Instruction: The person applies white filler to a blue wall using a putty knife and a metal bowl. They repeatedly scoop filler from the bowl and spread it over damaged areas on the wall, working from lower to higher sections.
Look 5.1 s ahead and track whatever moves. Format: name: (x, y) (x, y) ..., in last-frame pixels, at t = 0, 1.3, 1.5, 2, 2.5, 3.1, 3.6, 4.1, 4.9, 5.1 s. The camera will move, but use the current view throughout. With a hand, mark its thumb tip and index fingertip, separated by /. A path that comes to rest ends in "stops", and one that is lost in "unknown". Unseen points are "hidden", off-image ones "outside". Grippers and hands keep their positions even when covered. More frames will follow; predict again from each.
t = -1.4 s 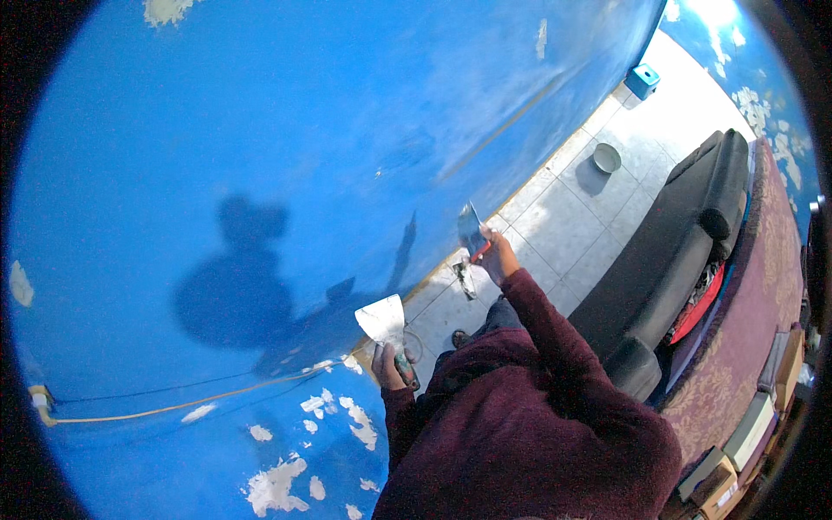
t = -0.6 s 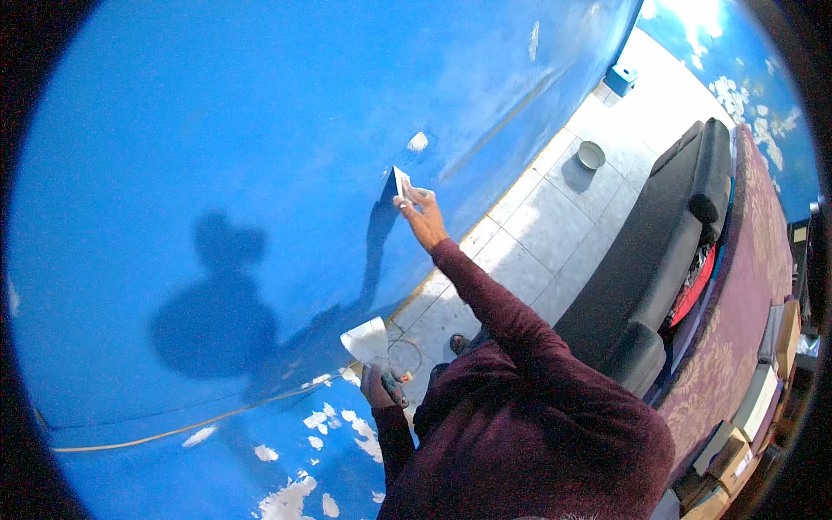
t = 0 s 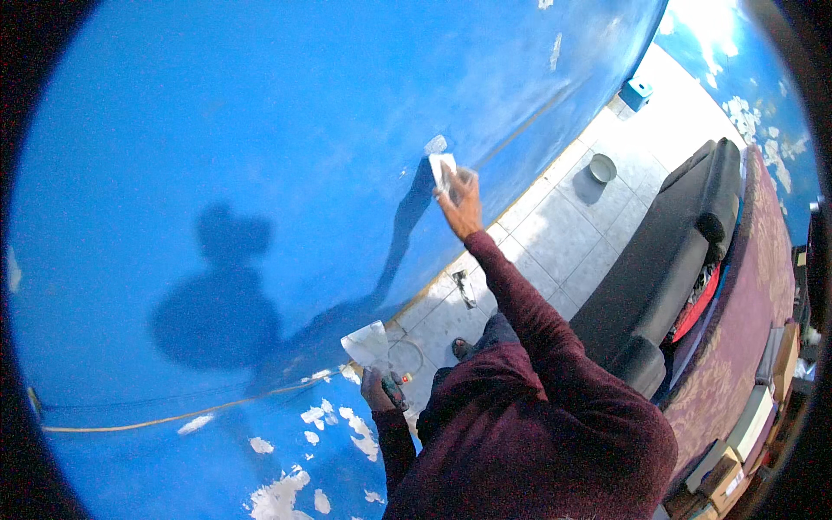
putty knife with green patterned handle: (376, 356) (372, 368) (370, 358) (372, 369) (372, 368) (374, 371) (375, 374) (406, 360) (496, 274) (521, 242)
flat metal scraper with red grip: (443, 172) (407, 187) (400, 209) (411, 182) (413, 180) (402, 190) (444, 325) (478, 317) (522, 241) (558, 222)
left hand: (376, 372)/(383, 367) (370, 378)/(377, 377) (370, 371)/(377, 371) (369, 378)/(377, 380) (370, 377)/(378, 375) (372, 380)/(380, 374) (372, 383)/(379, 380) (399, 363)/(408, 361) (488, 280)/(496, 277) (518, 249)/(523, 245)
right hand: (437, 193)/(444, 163) (393, 210)/(409, 178) (397, 232)/(401, 197) (417, 210)/(406, 179) (399, 204)/(417, 172) (395, 208)/(397, 193) (454, 322)/(444, 321) (485, 333)/(479, 324) (546, 252)/(520, 230) (571, 234)/(558, 216)

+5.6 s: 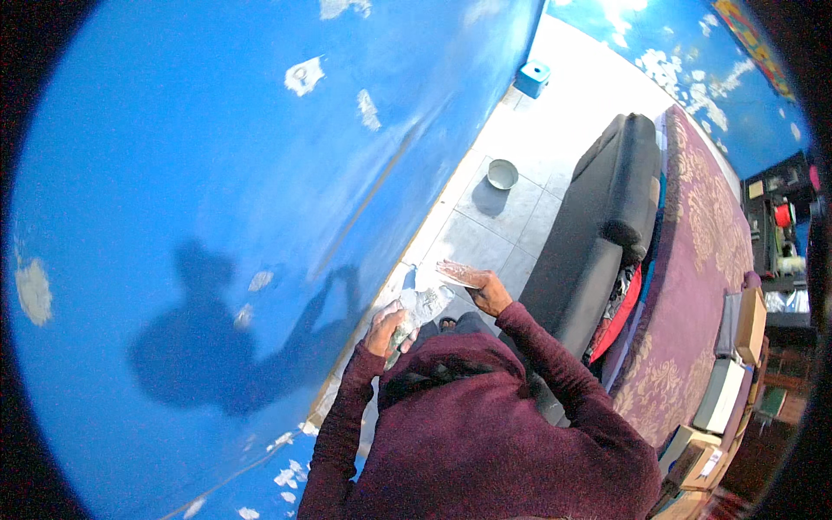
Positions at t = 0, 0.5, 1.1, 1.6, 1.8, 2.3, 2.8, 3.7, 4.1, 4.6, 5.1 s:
putty knife with green patterned handle: (411, 316) (448, 263) (457, 173) (489, 130) (508, 117) (517, 122) (504, 163) (499, 166) (499, 166) (497, 177) (495, 178)
flat metal scraper with red grip: (455, 274) (489, 239) (508, 177) (540, 136) (560, 126) (561, 141) (531, 150) (505, 158) (503, 163) (508, 165) (498, 170)
left hand: (403, 308)/(418, 307) (436, 265)/(445, 271) (449, 174)/(458, 174) (489, 133)/(490, 135) (507, 119)/(508, 122) (517, 125)/(518, 127) (508, 168)/(506, 169) (500, 169)/(498, 173) (502, 168)/(500, 171) (496, 177)/(498, 182) (498, 181)/(496, 185)
right hand: (472, 290)/(444, 275) (491, 256)/(485, 240) (516, 188)/(510, 187) (546, 143)/(542, 142) (563, 130)/(559, 131) (565, 144)/(562, 145) (535, 156)/(530, 145) (510, 164)/(506, 156) (508, 167)/(505, 160) (512, 170)/(509, 164) (504, 175)/(501, 168)

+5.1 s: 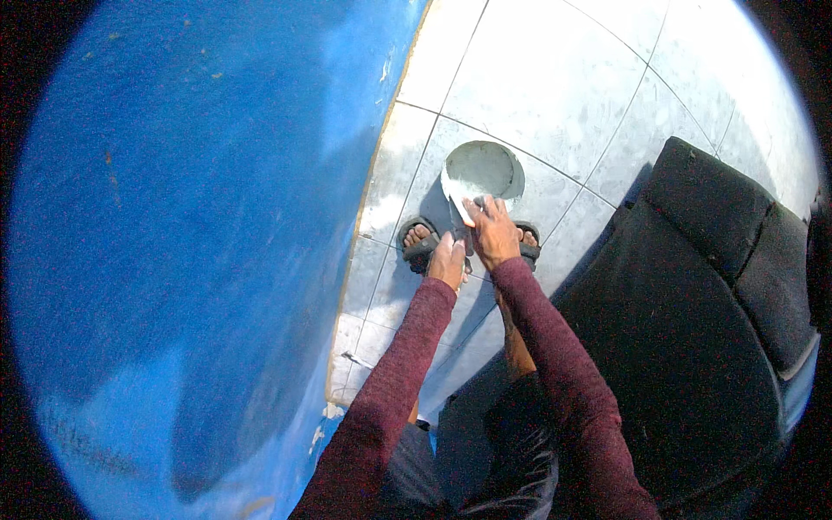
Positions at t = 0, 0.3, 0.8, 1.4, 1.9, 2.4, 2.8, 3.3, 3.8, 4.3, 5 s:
putty knife with green patterned handle: (458, 221) (455, 213) (456, 211) (449, 196) (451, 197) (440, 203) (462, 223) (445, 232) (458, 197) (450, 174) (450, 174)
flat metal scraper with red grip: (464, 209) (472, 217) (479, 202) (502, 174) (489, 168) (523, 182) (478, 200) (510, 176) (503, 179) stops
left hand: (463, 242)/(461, 241) (459, 228)/(461, 231) (465, 233)/(466, 234) (448, 209)/(454, 210) (442, 205)/(453, 195) (441, 209)/(451, 206) (456, 228)/(460, 231) (441, 240)/(443, 236) (447, 189)/(449, 174) (451, 211)/(454, 201) (363, 337)/(356, 348)
right hand: (478, 225)/(471, 199) (481, 233)/(473, 208) (488, 221)/(480, 197) (511, 181)/(517, 162) (503, 167)/(497, 155) (529, 189)/(528, 182) (499, 204)/(487, 197) (521, 176)/(523, 163) (518, 173)/(516, 152) (540, 172)/(547, 158) (549, 159)/(548, 150)

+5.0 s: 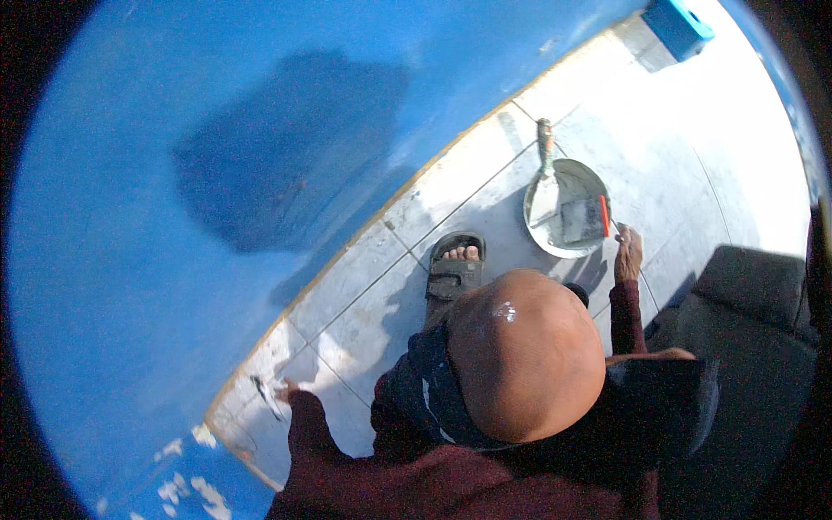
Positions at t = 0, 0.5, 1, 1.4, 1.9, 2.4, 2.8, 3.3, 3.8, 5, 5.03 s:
wide black scraper smeared with filler: (266, 395) (266, 395) (266, 395) (266, 395) (266, 395) (266, 395) (266, 395) (266, 395) (264, 383) (456, 228) (457, 226)
left hand: (291, 373)/(276, 382) (307, 345)/(291, 342) (307, 345)/(292, 340) (303, 356)/(289, 350) (300, 368)/(287, 362) (296, 363)/(285, 357) (298, 360)/(288, 354) (297, 356)/(290, 350) (294, 366)/(287, 361) (462, 277)/(470, 263) (462, 271)/(472, 258)
right hand: (624, 229)/(621, 226) (671, 232)/(676, 245) (637, 213)/(644, 217) (638, 207)/(644, 209) (628, 211)/(627, 217) (629, 215)/(628, 226) (623, 248)/(620, 255) (630, 245)/(627, 253) (624, 230)/(619, 239) (531, 229)/(538, 211) (496, 235)/(502, 213)

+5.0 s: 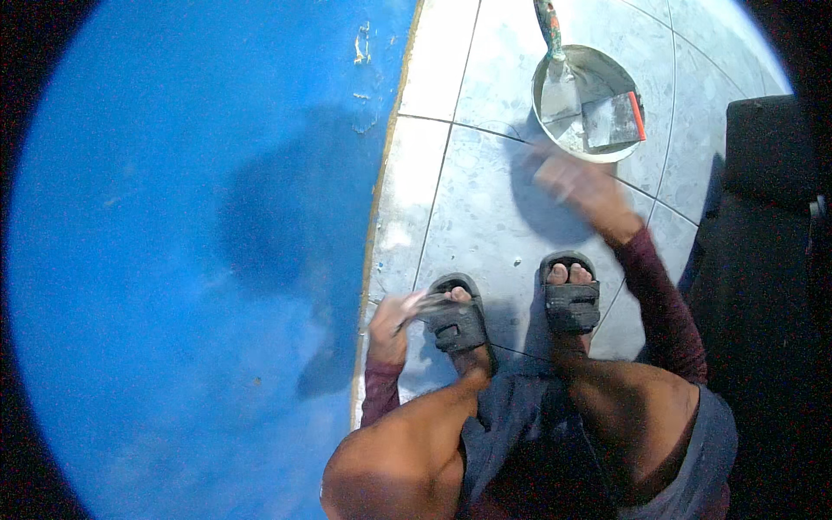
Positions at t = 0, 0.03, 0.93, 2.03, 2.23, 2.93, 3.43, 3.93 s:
wide black scraper smeared with filler: (435, 303) (436, 294) (429, 208) (336, 206) (383, 130) (370, 63) (419, 76) (430, 176)
left hand: (505, 346)/(503, 315) (500, 331)/(501, 301) (401, 210)/(412, 205) (437, 455)/(442, 409) (456, 492)/(481, 453) (451, 483)/(483, 439) (455, 459)/(473, 411) (500, 294)/(498, 284)
right hand: (551, 189)/(541, 156) (513, 232)/(499, 195) (464, 236)/(451, 231) (321, 237)/(349, 198) (368, 160)/(374, 149) (349, 102)/(366, 85) (410, 96)/(439, 82) (574, 59)/(573, 52)

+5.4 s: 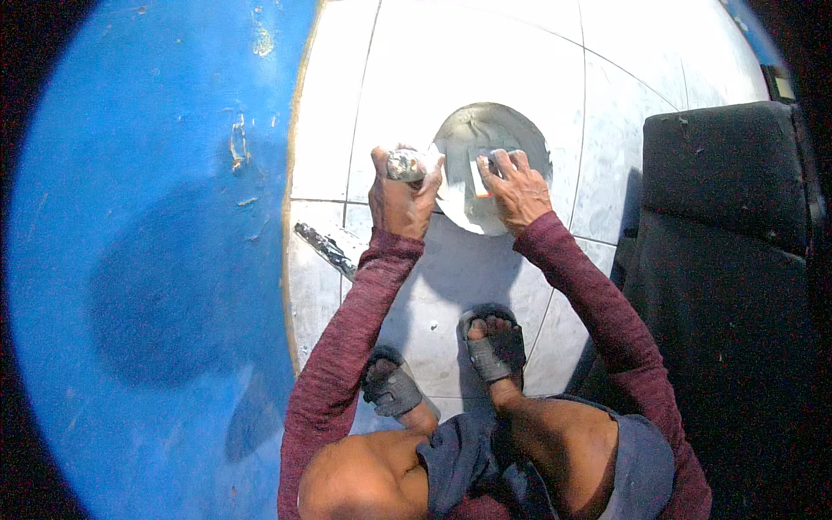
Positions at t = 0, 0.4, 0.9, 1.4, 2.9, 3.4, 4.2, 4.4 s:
putty knife with green patterned handle: (416, 166) (418, 170) (474, 169) stops
flat metal scraper with red grip: (482, 174) (486, 180) (560, 181) (503, 205) (235, 177) (233, 208) (233, 237) (262, 183)
metal bowl of white filler: (491, 169) (492, 178) (495, 173) (529, 156) stops
left hand: (440, 163)/(400, 154) (442, 163)/(404, 157) (439, 186)/(421, 181) (489, 211)/(471, 203) (395, 396)/(388, 384) stops
right hand: (499, 185)/(485, 158) (499, 186)/(488, 164) (559, 169)/(545, 158) (518, 177)/(504, 154) (241, 189)/(234, 166) (245, 220)/(233, 179) (258, 257)/(224, 222) (289, 185)/(268, 157)

